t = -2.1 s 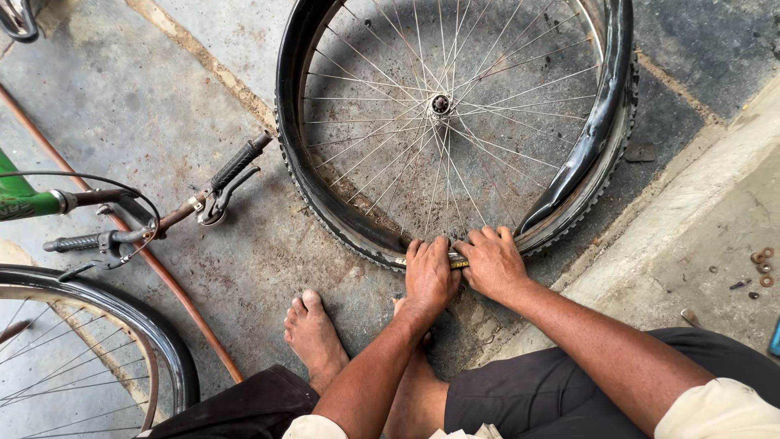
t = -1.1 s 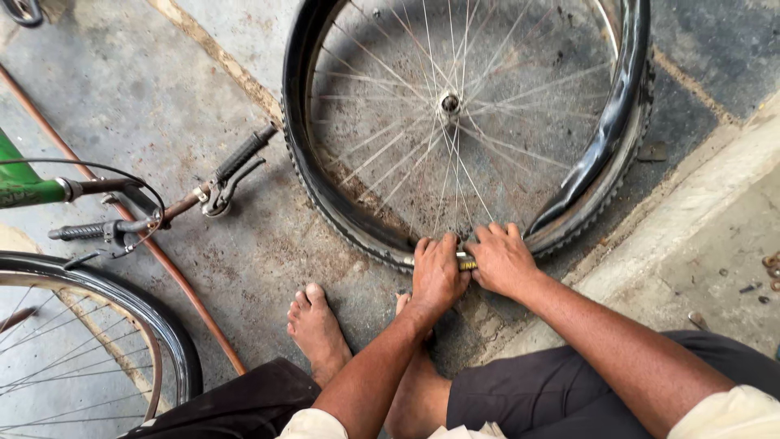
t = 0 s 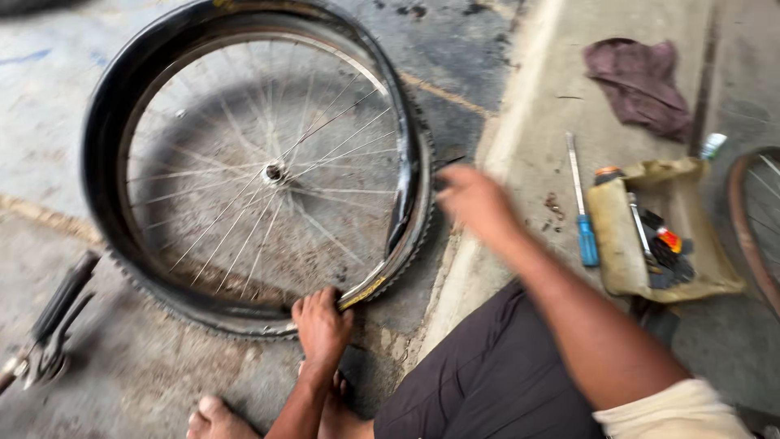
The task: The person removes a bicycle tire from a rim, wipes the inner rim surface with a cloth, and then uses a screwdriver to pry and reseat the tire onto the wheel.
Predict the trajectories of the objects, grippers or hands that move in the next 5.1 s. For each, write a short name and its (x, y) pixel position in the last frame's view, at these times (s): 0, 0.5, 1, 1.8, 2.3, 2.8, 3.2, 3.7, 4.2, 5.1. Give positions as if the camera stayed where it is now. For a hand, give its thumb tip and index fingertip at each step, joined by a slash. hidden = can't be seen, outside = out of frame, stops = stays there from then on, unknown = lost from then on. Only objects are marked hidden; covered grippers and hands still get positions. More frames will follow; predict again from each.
black rubber inner tube: (406, 183) (413, 184) (407, 169) (407, 160) stops
small metal valve nut: hidden (539, 222) (380, 262) (358, 281) stops
left hand: (349, 311)/(337, 295) (353, 310)/(340, 291) (362, 310)/(345, 292) stops
right hand: (448, 205)/(446, 182) (538, 226)/(538, 220) (383, 265)/(378, 258) (359, 286)/(355, 284) (357, 290)/(355, 285) (359, 287)/(356, 285) (357, 286)/(356, 284) (355, 287)/(355, 283) (356, 285)/(357, 283) (356, 287)/(361, 282)

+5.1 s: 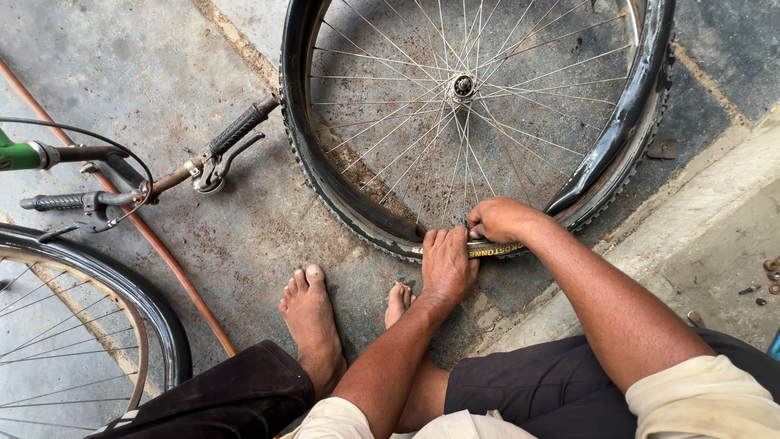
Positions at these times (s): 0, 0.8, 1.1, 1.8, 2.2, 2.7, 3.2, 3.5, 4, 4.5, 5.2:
spoked bicycle wheel with black knobby tire: (463, 87) (461, 87) (460, 84) (466, 85) (466, 87) (461, 87) (462, 90) (462, 84) (465, 76) (452, 88) (451, 98)
black rubber inner tube: (614, 134) (610, 133) (610, 126) (620, 121) (621, 120) (615, 117) (614, 121) (616, 118) (628, 104) (606, 111) (600, 130)
left hand: (473, 261)/(464, 236) (472, 258)/(463, 234) (471, 254)/(463, 233) (473, 252)/(466, 232) (473, 249)/(465, 232) (470, 252)/(463, 234) (471, 254)/(463, 235) (470, 250)/(463, 235) (472, 249)/(464, 225) (465, 251)/(456, 227) (456, 224)/(454, 227)
right hand: (471, 236)/(476, 233) (480, 231)/(474, 217) (488, 235)/(480, 228) (484, 229)/(480, 203) (486, 234)/(479, 210) (489, 225)/(485, 213) (493, 226)/(487, 208) (483, 232)/(479, 217) (468, 223)/(469, 218) (461, 229)/(461, 223) (461, 232)/(466, 228)

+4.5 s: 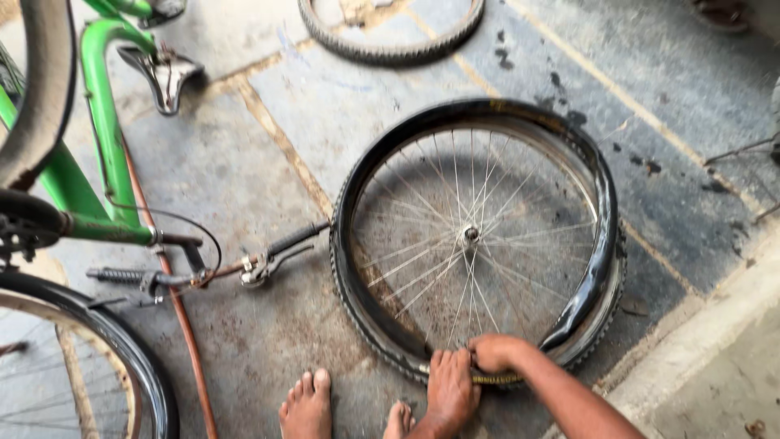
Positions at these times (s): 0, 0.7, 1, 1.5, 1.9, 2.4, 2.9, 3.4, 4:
black rubber inner tube: (596, 271) (594, 285) (611, 266) (369, 318) (373, 308) (368, 291) (364, 292) (364, 295) (359, 270)
left hand: (476, 381)/(469, 353) (468, 352)/(467, 354) (497, 379)/(487, 344) (433, 367)/(439, 335) (432, 363)/(438, 333) (432, 365)/(439, 354) (438, 369)/(440, 364) (456, 378)/(459, 367) (420, 360)/(427, 333)
right hand: (472, 359)/(472, 354) (472, 362)/(477, 360) (494, 360)/(496, 355) (506, 364)/(505, 344) (515, 380)/(508, 342) (514, 386)/(513, 360) (516, 393)/(511, 362) (519, 378)/(509, 366) (487, 394)/(485, 351)

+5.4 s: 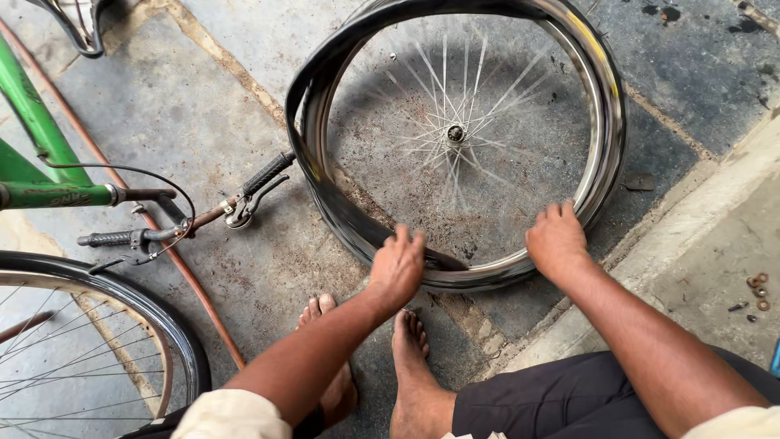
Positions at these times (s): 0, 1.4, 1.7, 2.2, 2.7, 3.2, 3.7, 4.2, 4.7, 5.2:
black rubber inner tube: (335, 204) (320, 185) (333, 197) (330, 196) (336, 200) (346, 202) (347, 200) (367, 214) (367, 214) (341, 198)
left hand: (409, 254)/(415, 234) (378, 205)/(384, 190) (325, 194)/(327, 166) (420, 278)/(416, 245) (432, 278)/(436, 265) (441, 275)/(438, 272) (467, 293)/(456, 266) (392, 258)/(406, 236) (395, 271)/(413, 235) (398, 268)/(403, 261)
right hand: (539, 257)/(544, 243) (519, 262)/(521, 252) (494, 260)/(492, 247) (504, 250)/(506, 242) (503, 285)/(505, 257) (511, 273)/(506, 271) (516, 266)/(511, 262) (473, 255)/(473, 229) (468, 290)/(473, 258) (475, 286)/(478, 269)

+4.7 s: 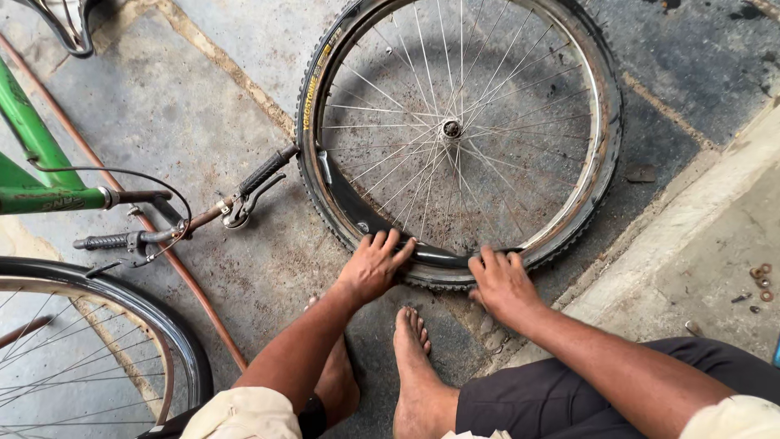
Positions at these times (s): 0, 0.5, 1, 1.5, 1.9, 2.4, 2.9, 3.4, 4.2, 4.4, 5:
black rubber inner tube: (366, 219) (339, 204) (345, 205) (421, 258) hidden hidden hidden hidden hidden hidden hidden
left hand: (395, 276)/(413, 240) (398, 273)/(403, 266) (407, 278)/(407, 272) (408, 286)/(418, 246) (412, 275)/(414, 266) (414, 286)/(412, 277) (423, 286)/(417, 276) (425, 288)/(416, 257) (436, 275)/(425, 256) (435, 278)/(420, 259) (499, 257)/(488, 258)
right hand: (469, 294)/(474, 261) (477, 290)/(479, 272) (483, 290)/(483, 277) (521, 262)/(518, 240) (469, 299)/(466, 262) (473, 306)/(475, 276) (477, 289)/(479, 275) (521, 260)/(505, 232) (479, 273)/(479, 259) (477, 281)/(481, 267) (547, 199)/(563, 186)

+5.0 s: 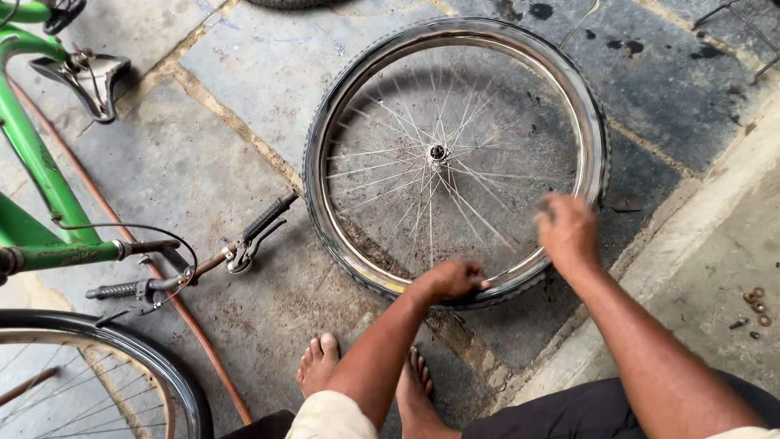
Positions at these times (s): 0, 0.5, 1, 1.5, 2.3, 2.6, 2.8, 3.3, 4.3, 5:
spoked bicycle wheel with black knobby tire: (438, 154) (450, 161) (456, 154) (442, 152) (438, 162) (428, 153) (434, 158) (437, 153) (436, 161) (446, 158)
left hand: (490, 288)/(481, 288) (540, 281)/(505, 254) (519, 286)/(498, 280) (483, 289)/(462, 289) (402, 272)/(381, 276) (385, 256)/(364, 257) (375, 247)/(355, 251) (357, 219)/(344, 207) (346, 178)/(335, 159) (357, 162)/(342, 133)
right hand: (533, 230)/(548, 217) (569, 228)/(581, 242) (575, 197)/(617, 211) (589, 188)/(595, 203) (571, 177)/(615, 187) (577, 174)/(578, 186) (577, 193)/(584, 210) (586, 168)/(602, 186) (584, 162)/(592, 173) (574, 172)/(624, 185)

